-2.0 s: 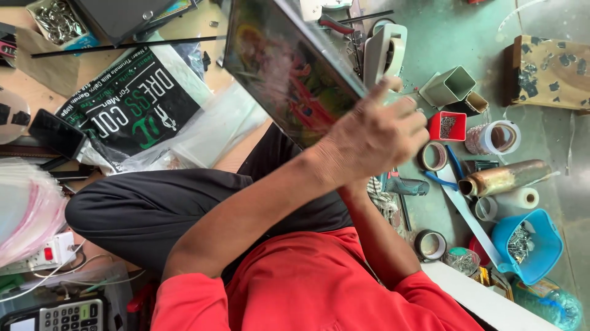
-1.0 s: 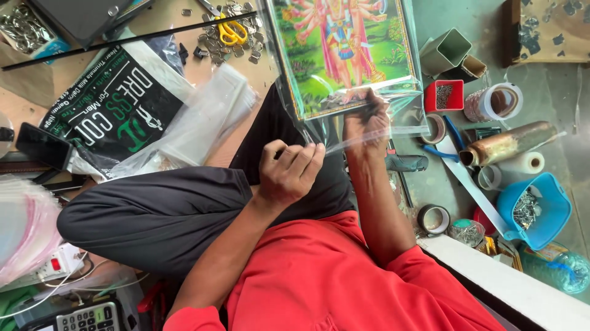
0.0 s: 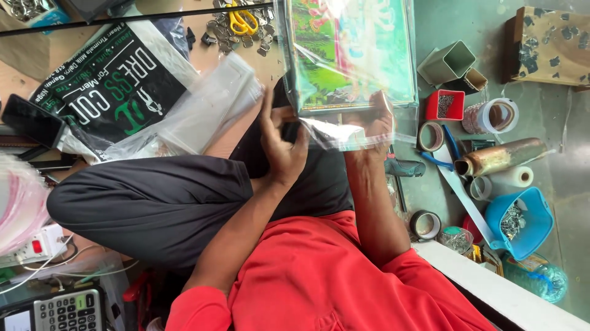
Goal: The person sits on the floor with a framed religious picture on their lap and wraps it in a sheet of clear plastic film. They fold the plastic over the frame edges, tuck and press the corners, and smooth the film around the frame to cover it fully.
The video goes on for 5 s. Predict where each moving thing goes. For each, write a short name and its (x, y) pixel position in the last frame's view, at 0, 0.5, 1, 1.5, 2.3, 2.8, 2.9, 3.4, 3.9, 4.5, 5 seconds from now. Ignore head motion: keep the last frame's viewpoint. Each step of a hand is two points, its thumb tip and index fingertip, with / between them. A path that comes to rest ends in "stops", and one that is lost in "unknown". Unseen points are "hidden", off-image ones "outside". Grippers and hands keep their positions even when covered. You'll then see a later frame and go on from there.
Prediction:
framed religious picture: (350, 39) (357, 42) (333, 51) (291, 84) (296, 90) (304, 104) (305, 101) (265, 127) (289, 152) (291, 161) (297, 164)
clear plastic sleeve: (352, 55) (357, 58) (341, 64) (306, 90) (308, 90) (318, 104) (319, 102) (283, 118) (302, 147) (307, 155) (310, 159)
left hand: (312, 123)/(268, 89) (315, 130)/(310, 133) (293, 135)/(285, 129) (272, 105)/(272, 101) (278, 140)/(288, 161) (375, 44)/(370, 16) (378, 54)/(376, 46) (295, 73)/(290, 69) (323, 130)/(316, 117) (325, 132)/(331, 128) (337, 129)/(324, 124)
right hand: (368, 103)/(367, 99) (390, 109)/(380, 97) (393, 98)/(379, 87) (323, 154)/(320, 131) (358, 151)/(359, 148) (366, 161)/(373, 159) (365, 164)/(371, 162) (363, 164)/(357, 148) (334, 128)/(347, 115) (400, 115)/(421, 114) (344, 136)/(343, 126)

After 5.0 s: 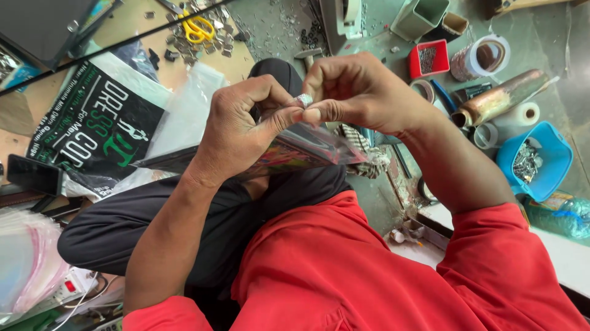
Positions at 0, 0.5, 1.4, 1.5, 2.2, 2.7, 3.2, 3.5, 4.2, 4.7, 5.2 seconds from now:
framed religious picture: (272, 158) (268, 157) (263, 158) (251, 153) (144, 126) (131, 135) (149, 116) (143, 111) (195, 93) (174, 78) (189, 92)
clear plastic sleeve: (284, 150) (280, 147) (275, 146) (262, 140) (122, 111) (120, 130) (135, 112) (134, 105) (197, 79) (163, 63) (184, 67)
left hand: (303, 112)/(289, 111) (300, 120)/(287, 111) (283, 113)/(271, 107) (261, 105)/(249, 100) outside (90, 79)/(63, 73) (83, 83)/(68, 89) (87, 81)/(44, 76) (192, 63)/(171, 46) (106, 133)/(8, 108) (85, 107)/(89, 108)
right hand: (312, 118)/(309, 107) (322, 95)/(317, 96) (398, 79)/(405, 74) (486, 20)/(511, 7) (220, 85)/(209, 71) (168, 95)/(176, 86) (135, 75)/(136, 65) (127, 71)/(136, 61) (210, 50)/(200, 11) outside outside

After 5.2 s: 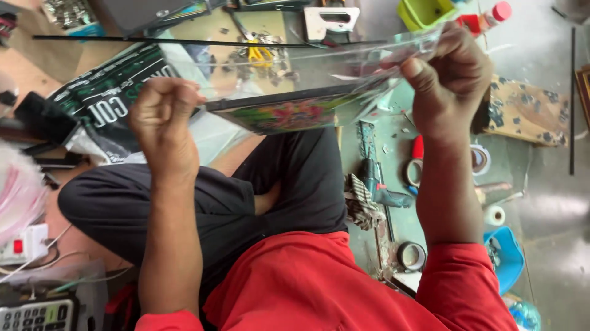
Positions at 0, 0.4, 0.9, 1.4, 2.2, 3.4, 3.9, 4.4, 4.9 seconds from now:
framed religious picture: (288, 110) (312, 143) (307, 171) (285, 136) (294, 142) (302, 149) (302, 142) (296, 140) (246, 153)
clear plastic sleeve: (295, 92) (317, 137) (307, 174) (285, 142) (294, 145) (302, 151) (302, 145) (295, 143) (239, 156)
left hand: (188, 87)/(189, 89) (208, 141)/(210, 148) (221, 202)/(222, 209) (238, 192)/(237, 195) (243, 180)/(241, 185) (248, 171)/(249, 182) (251, 168)/(252, 180) (241, 167)/(244, 174) (177, 175)/(162, 151)
right hand: (410, 61)/(420, 61) (420, 121)/(422, 126) (378, 187)/(387, 192) (345, 173)/(348, 177) (344, 180)/(349, 185) (373, 173)/(372, 180) (303, 219)/(312, 170) (348, 169)/(350, 151) (272, 157)/(270, 148)

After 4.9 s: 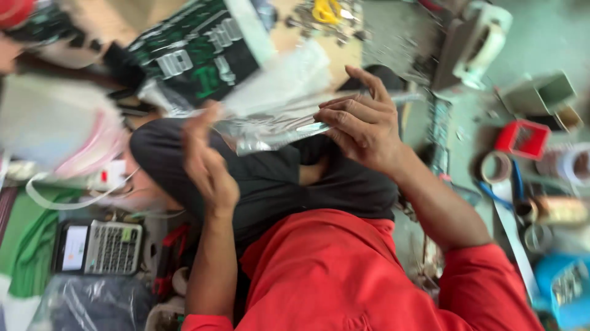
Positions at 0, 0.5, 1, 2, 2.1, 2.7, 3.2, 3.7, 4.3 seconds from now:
framed religious picture: (295, 121) (264, 143) (271, 140) (255, 154) (256, 154) (256, 153) (250, 147) (263, 144) (287, 154)
clear plastic sleeve: (288, 123) (262, 139) (267, 141) (255, 154) (256, 154) (256, 153) (248, 147) (258, 139) (285, 148)
left hand: (225, 134)/(214, 107) (249, 144)/(243, 131) (259, 146)/(251, 132) (248, 159)/(242, 142) (247, 158)/(243, 141) (247, 158)/(243, 142) (242, 154)/(228, 136) (179, 143)/(179, 149) (203, 140)/(206, 149)
right hand: (321, 130)/(321, 120) (285, 157)/(295, 133) (276, 149)/(272, 139) (272, 157)/(245, 138) (273, 156)/(246, 137) (266, 143)/(262, 135) (253, 158)/(257, 140) (374, 87)/(379, 64) (382, 131)/(373, 135)

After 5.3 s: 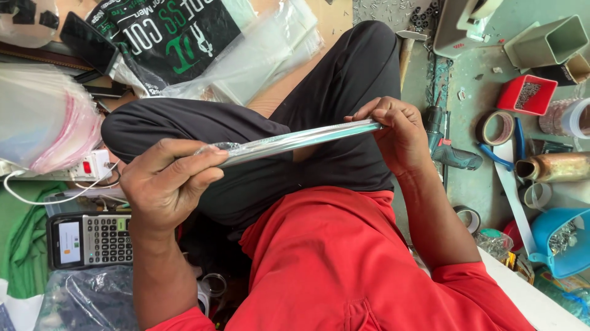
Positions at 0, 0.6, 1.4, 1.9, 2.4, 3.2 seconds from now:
framed religious picture: (286, 144) (266, 149) (263, 98) (220, 120) (231, 121) (267, 125)
clear plastic sleeve: (281, 143) (266, 149) (264, 95) (223, 115) (232, 116) (263, 121)
left hand: (226, 170)/(218, 151) (201, 174)/(201, 157) (206, 32)/(195, 40) (162, 62)/(166, 68) unknown
right hand: (380, 111)/(377, 125) (367, 133)/(371, 122) (469, 90)/(451, 90) (486, 37)/(479, 39) (502, 66)/(506, 64) (230, 64)/(244, 76)

